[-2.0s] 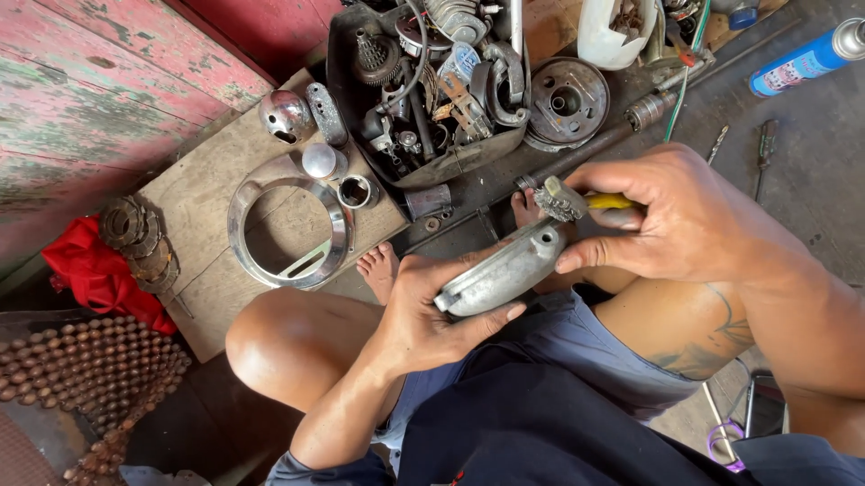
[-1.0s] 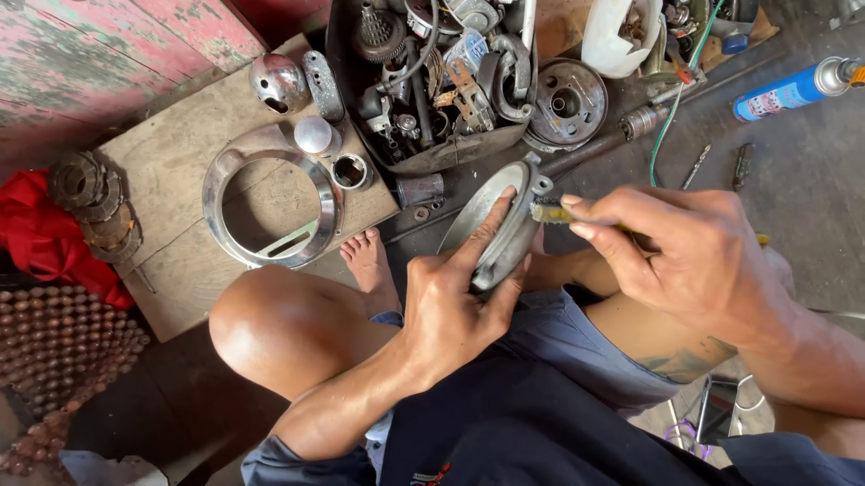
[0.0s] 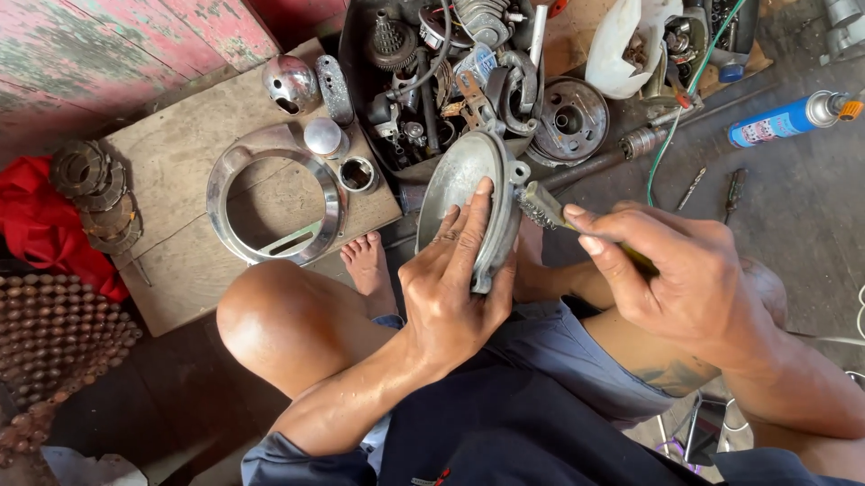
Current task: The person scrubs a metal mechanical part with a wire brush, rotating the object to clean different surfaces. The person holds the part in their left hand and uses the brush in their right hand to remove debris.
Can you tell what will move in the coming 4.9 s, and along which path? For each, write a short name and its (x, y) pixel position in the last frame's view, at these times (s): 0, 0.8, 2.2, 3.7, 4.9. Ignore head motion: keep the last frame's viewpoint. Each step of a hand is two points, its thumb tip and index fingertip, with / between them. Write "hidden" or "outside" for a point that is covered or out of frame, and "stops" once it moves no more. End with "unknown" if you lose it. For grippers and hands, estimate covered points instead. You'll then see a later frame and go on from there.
round gray metal cover: (473, 205) (471, 209) (464, 222) (486, 220) (480, 215)
yellow-handled wire brush: (605, 239) (591, 232) (570, 228) (598, 232) (606, 225)
left hand: (502, 246)/(479, 194) (502, 253)/(494, 200) (493, 260)/(477, 205) (509, 264)/(498, 202) (503, 249)/(486, 191)
right hand: (588, 237)/(589, 237) (586, 231)/(573, 224) (570, 235)/(555, 228) (587, 230)/(580, 227) (582, 225)/(583, 222)

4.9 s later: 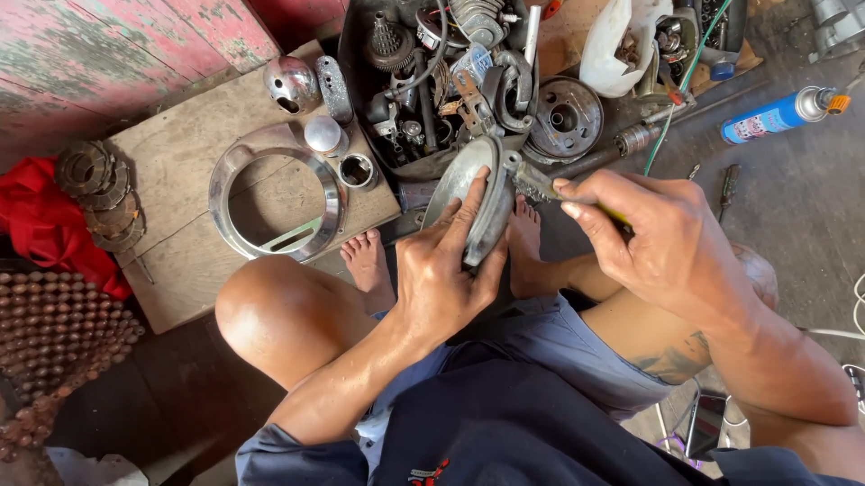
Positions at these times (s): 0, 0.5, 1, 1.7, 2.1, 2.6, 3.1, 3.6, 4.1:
round gray metal cover: (473, 198) (471, 186) (480, 205) (467, 189) (475, 196) (474, 204) (473, 199) (485, 216) (481, 205)
yellow-handled wire brush: (595, 205) (608, 183) (597, 213) (582, 202) (602, 208) (573, 206) (594, 189) (627, 200) (598, 215)
left hand: (496, 233)/(478, 174) (497, 229)/(469, 178) (507, 252)/(485, 209) (499, 240)/(485, 202) (502, 236)/(484, 195) (502, 246)/(485, 211) (499, 237)/(472, 227) (500, 246)/(454, 265) (500, 236)/(451, 259)
right hand: (572, 205)/(573, 203) (596, 190)/(599, 185) (561, 213)/(556, 204) (550, 201)/(553, 191) (570, 208)/(575, 204) (566, 206)/(564, 207) (574, 192)/(571, 178) (630, 216)/(631, 181) (626, 246)/(609, 195)

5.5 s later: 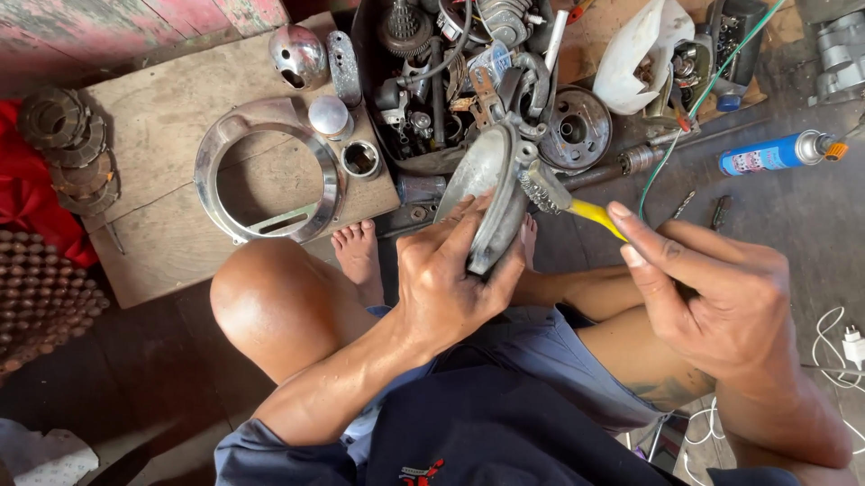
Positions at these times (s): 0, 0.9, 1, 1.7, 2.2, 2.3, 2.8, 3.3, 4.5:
round gray metal cover: (489, 196) (491, 206) (488, 208) (490, 209) (525, 227) (514, 221) (524, 276) (541, 261) (542, 296)
yellow-handled wire brush: (601, 219) (599, 225) (600, 224) (598, 221) (630, 195) (664, 189) (593, 237) (628, 202) (665, 302)
left hand: (513, 235)/(493, 198) (515, 243)/(495, 228) (513, 249)/(495, 216) (516, 246)/(488, 248) (535, 272)/(528, 251) (521, 264)/(494, 273) (532, 312)/(485, 312) (548, 310)/(511, 287) (521, 329)/(506, 291)
right hand: (635, 243)/(624, 212) (640, 246)/(621, 217) (642, 248)/(619, 217) (637, 244)/(614, 219) (645, 225)/(648, 189) (667, 228)/(691, 164) (581, 261)/(563, 224) (626, 241)/(600, 222) (694, 317)/(690, 295)

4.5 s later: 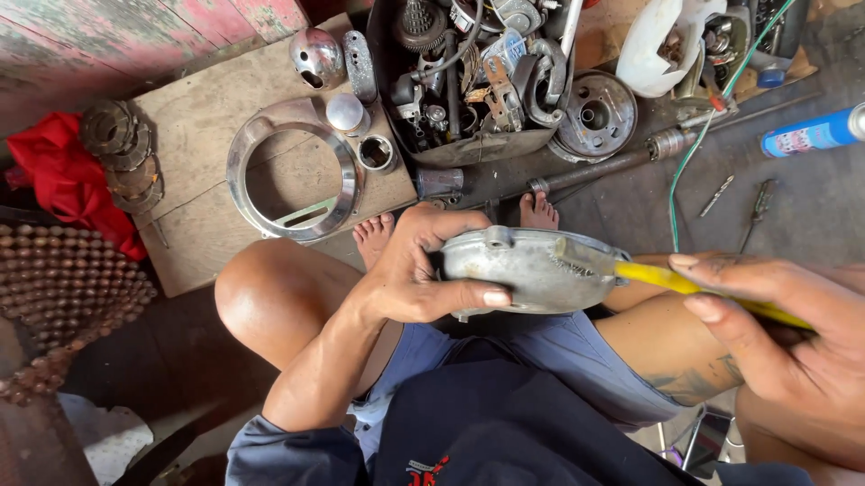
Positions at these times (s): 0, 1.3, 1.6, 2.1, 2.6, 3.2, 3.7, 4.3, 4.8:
round gray metal cover: (530, 270) (472, 157) (452, 157) (448, 152) (527, 180) (502, 187) (503, 185) (503, 188) (516, 212)
yellow-handled wire brush: (662, 278) (584, 232) (565, 221) (562, 217) (650, 124) (612, 189) (575, 214) (604, 183) (592, 159)
left hand: (507, 301)/(496, 267) (494, 219)/(490, 173) (494, 217)/(471, 161) (481, 204)/(489, 203) (486, 228)/(495, 237) (494, 257)/(485, 239) (490, 246)/(490, 223) (479, 230)/(475, 218) (446, 223)/(464, 227)
right hand: (692, 292)/(688, 270) (616, 260)/(612, 243) (597, 246)/(589, 242) (589, 241)/(584, 238) (643, 169)/(632, 125) (632, 224)/(634, 205) (598, 241)/(604, 244) (612, 208)/(613, 168) (573, 216)/(558, 161)

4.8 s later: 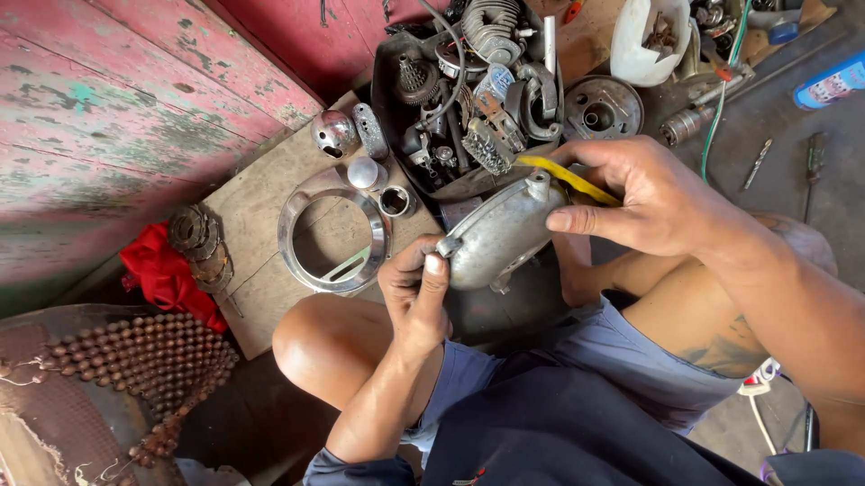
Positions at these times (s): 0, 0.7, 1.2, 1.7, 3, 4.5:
round gray metal cover: (500, 232) (524, 210) (466, 209) (472, 209) (484, 212) (493, 215)
yellow-handled wire brush: (557, 171) (528, 226) (550, 231) (520, 224) (524, 229) (577, 242)
left hand: (438, 255)/(459, 254) (529, 255)/(503, 237) (488, 239)/(455, 258) (497, 233)/(454, 256) (506, 228)/(463, 257) (512, 248)/(461, 262)
right hand: (550, 226)/(531, 179) (535, 259)/(530, 218) (567, 254)/(558, 233) (539, 238)/(538, 218) (537, 246)/(541, 241) (596, 250)/(608, 261)

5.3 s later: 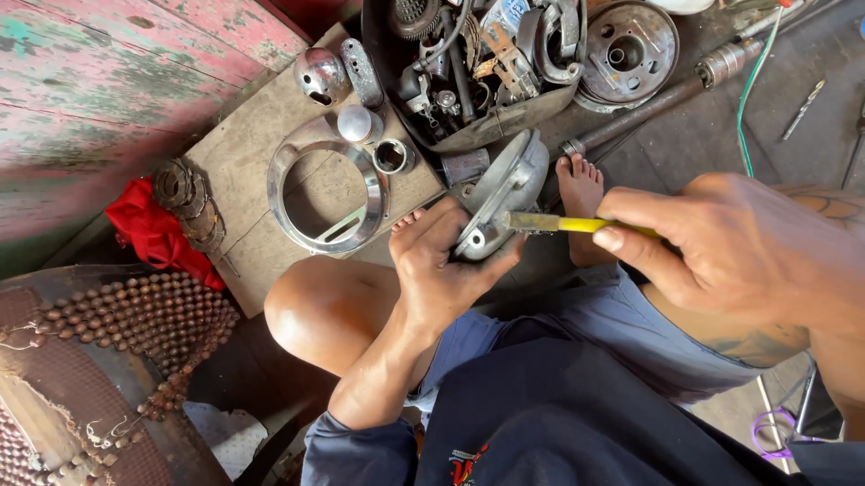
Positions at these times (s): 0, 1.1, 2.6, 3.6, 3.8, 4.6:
round gray metal cover: (503, 196) (465, 183) (512, 249) (520, 244) (530, 251) (521, 237)
yellow-handled wire brush: (589, 225) (588, 193) (619, 190) (629, 200) (606, 219) (625, 205)
left hand: (524, 227)/(461, 253) (512, 218)/(486, 191) (503, 265)/(499, 210) (515, 262)/(516, 212) (531, 270)/(533, 217) (517, 262)/(518, 209)
right hand: (611, 239)/(618, 246) (618, 215)/(586, 190) (638, 190)/(638, 184) (643, 202)/(640, 184) (627, 223)/(615, 202) (634, 213)/(652, 197)

